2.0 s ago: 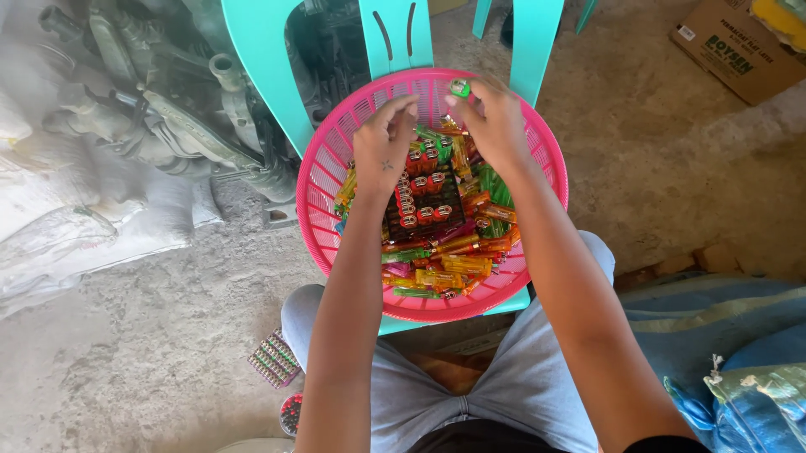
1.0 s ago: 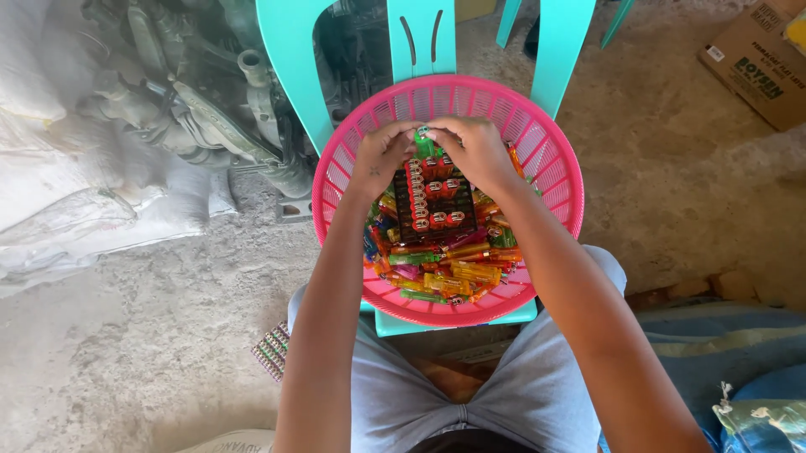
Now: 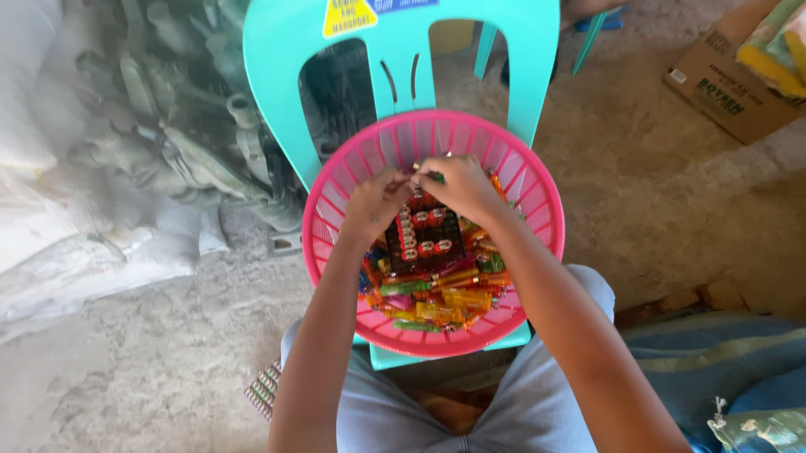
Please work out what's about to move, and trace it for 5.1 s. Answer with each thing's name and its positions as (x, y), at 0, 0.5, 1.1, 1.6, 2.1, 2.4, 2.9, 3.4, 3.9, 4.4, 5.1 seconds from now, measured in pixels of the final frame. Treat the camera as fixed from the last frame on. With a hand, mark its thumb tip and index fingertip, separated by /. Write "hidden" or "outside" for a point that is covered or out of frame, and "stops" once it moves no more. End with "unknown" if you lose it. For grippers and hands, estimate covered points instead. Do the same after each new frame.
green lighter: hidden hidden hidden (474, 138) (377, 148) (379, 179) (390, 179) (391, 188) stops
left hand: (409, 184)/(404, 177) (413, 178)/(413, 166) (411, 177)/(411, 172) (399, 167)/(395, 147) (363, 149)/(359, 137) (390, 196)/(382, 186) (385, 194)/(386, 178) (384, 204)/(389, 193) stops
right hand: (417, 177)/(415, 172) (453, 161)/(453, 159) (480, 196)/(477, 189) (476, 137)/(472, 128) (400, 155)/(399, 129) (376, 169)/(372, 149) (393, 168)/(385, 157) (394, 187)/(385, 177) stops

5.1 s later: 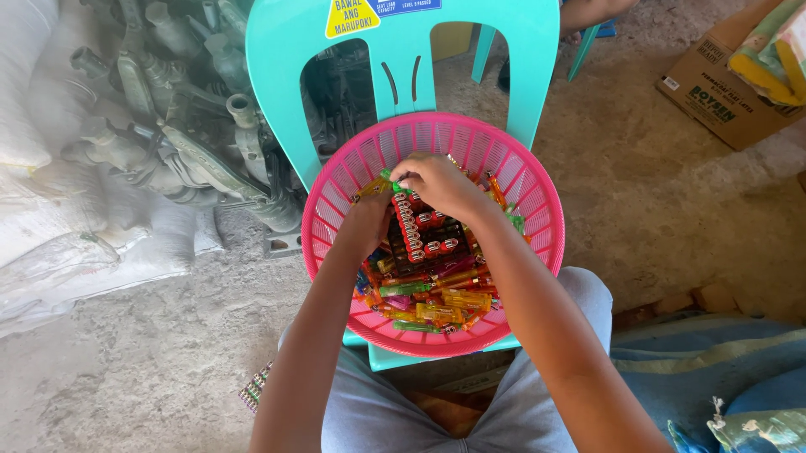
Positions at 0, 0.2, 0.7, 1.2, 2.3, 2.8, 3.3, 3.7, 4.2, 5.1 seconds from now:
yellow lighter: hidden hidden hidden hidden (392, 145) (416, 154) (463, 150) hidden hidden hidden
left hand: (387, 210)/(392, 196) (386, 211)/(390, 199) (388, 208)/(391, 200) (382, 172)/(386, 161) (383, 154)/(369, 131) (405, 167)/(395, 140) (386, 173)/(381, 161) (386, 183)/(384, 175) (387, 177)/(388, 169) (403, 165)/(395, 148)
right hand: (399, 184)/(390, 180) (401, 187)/(392, 184) (408, 174)/(401, 172) (465, 198)/(455, 183) (416, 145)/(410, 128) (422, 134)/(416, 129) (459, 159)/(465, 146) (463, 177)/(449, 167) (464, 180)/(439, 160) (404, 155)/(403, 142)

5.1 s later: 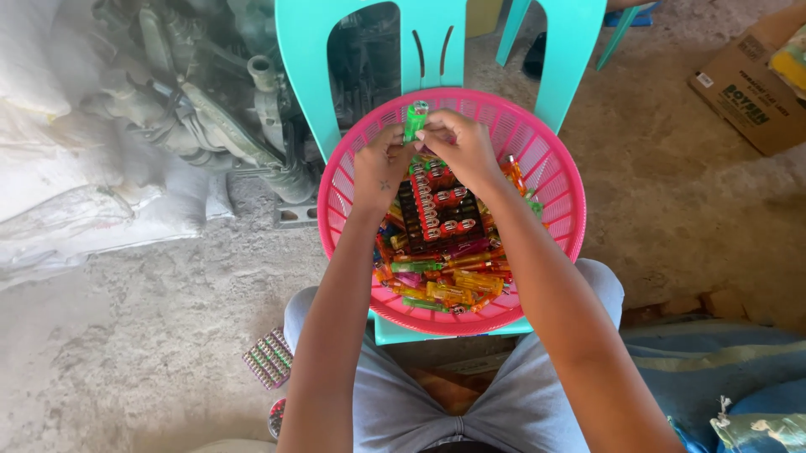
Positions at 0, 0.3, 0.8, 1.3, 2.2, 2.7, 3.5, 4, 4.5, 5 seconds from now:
green lighter: (414, 122) (410, 156) (405, 172) stops
green lighter: hidden hidden hidden hidden (372, 111) (389, 153) (392, 174) (395, 174) stops
left hand: (420, 145)/(412, 127) (407, 170)/(401, 155) (409, 193)/(392, 179) (389, 196)/(390, 188) (374, 138)/(361, 133) (387, 171)/(380, 159) (396, 194)/(384, 190) (404, 191)/(385, 172) (405, 196)/(390, 189) (405, 193)/(391, 188)
right hand: (421, 135)/(421, 121) (416, 143)/(409, 128) (407, 165)/(397, 157) (431, 130)/(422, 119) (436, 120)/(440, 120) (397, 159)/(395, 142) (404, 177)/(398, 157) (388, 176)/(390, 163) (403, 179)/(402, 167) (405, 174)/(410, 167)

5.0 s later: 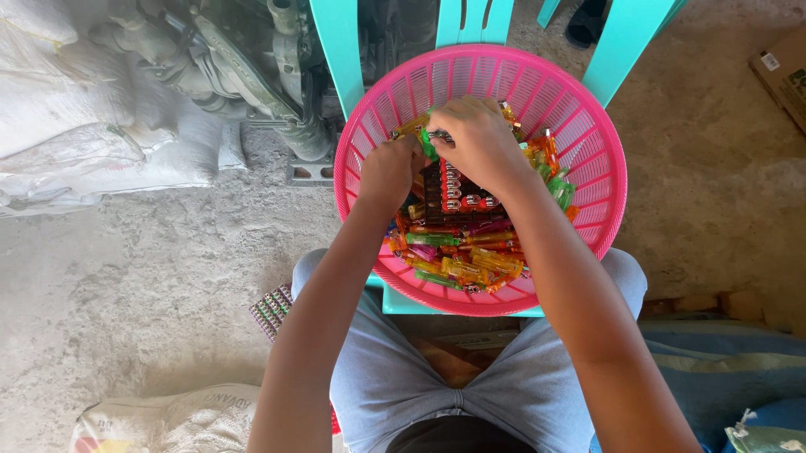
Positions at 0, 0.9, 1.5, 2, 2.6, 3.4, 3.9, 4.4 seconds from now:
green lighter: hidden (403, 144) (397, 119) (430, 148) (425, 150) (423, 150) (410, 158) (410, 158)
left hand: (429, 161)/(415, 154) (386, 119)/(385, 113) (361, 106)/(369, 100) (425, 148)/(418, 140) (427, 161)/(413, 166) (416, 164)/(407, 158) (416, 172)/(402, 170) (415, 181)/(409, 183)
right hand: (432, 141)/(439, 133) (441, 109)/(440, 99) (425, 135)/(421, 111) (430, 121)/(422, 106) (427, 144)/(419, 130) (426, 140)/(423, 129) (482, 102)/(483, 96) (497, 162)/(489, 157)

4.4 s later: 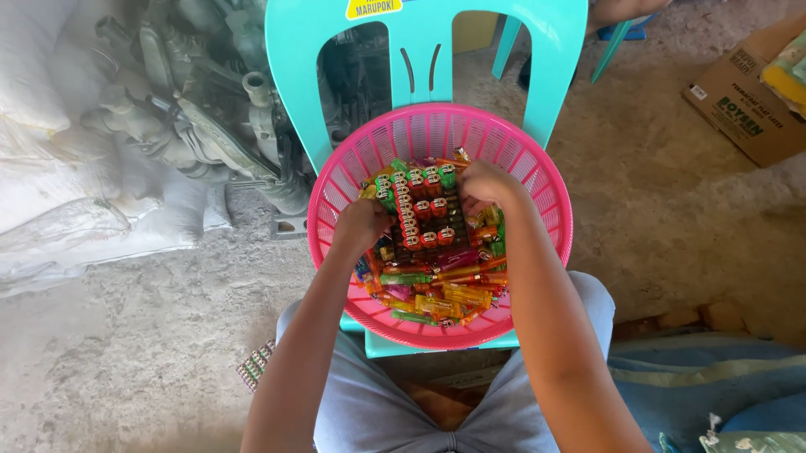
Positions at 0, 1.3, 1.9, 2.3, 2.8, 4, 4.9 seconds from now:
green lighter: hidden hidden hidden hidden hidden (403, 159) (369, 168)
left hand: (392, 220)/(387, 222) (381, 217)/(370, 219) (372, 206)/(370, 201) (373, 212)/(367, 199) (373, 217)/(368, 210) (387, 192)/(384, 164) (366, 174)/(357, 152)
right hand: (466, 197)/(459, 193) (449, 198)/(448, 196) (487, 185)/(472, 172) (479, 189)/(472, 173) (478, 185)/(479, 185) (418, 143)/(415, 126) (389, 177)/(383, 165)

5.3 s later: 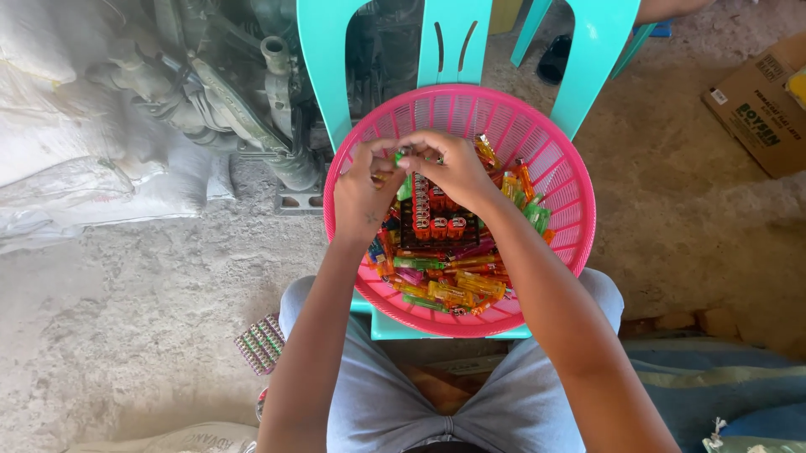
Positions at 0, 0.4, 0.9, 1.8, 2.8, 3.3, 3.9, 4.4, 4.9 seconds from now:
black lighter tray: (440, 216) (440, 216) (440, 216) (440, 216) (435, 218) (429, 215) (426, 217) (417, 202) (416, 214)
green lighter: (402, 166) (416, 145) (443, 128) (445, 134) (475, 139) hidden hidden hidden hidden
left hand: (408, 168)/(389, 141) (394, 192)/(381, 156) (404, 191)/(393, 154) (405, 185)/(386, 174) (388, 181)/(378, 182) (387, 207)/(386, 208) (390, 211)/(386, 210) (379, 197)/(367, 191) (383, 202)/(371, 194)
right hand: (403, 161)/(399, 142) (422, 137)/(421, 123) (454, 109)/(456, 98) (453, 113)/(455, 105) (479, 108)/(472, 105) (466, 189)/(478, 204) (453, 205)/(468, 208) (443, 183)/(445, 173) (443, 201)/(453, 186)

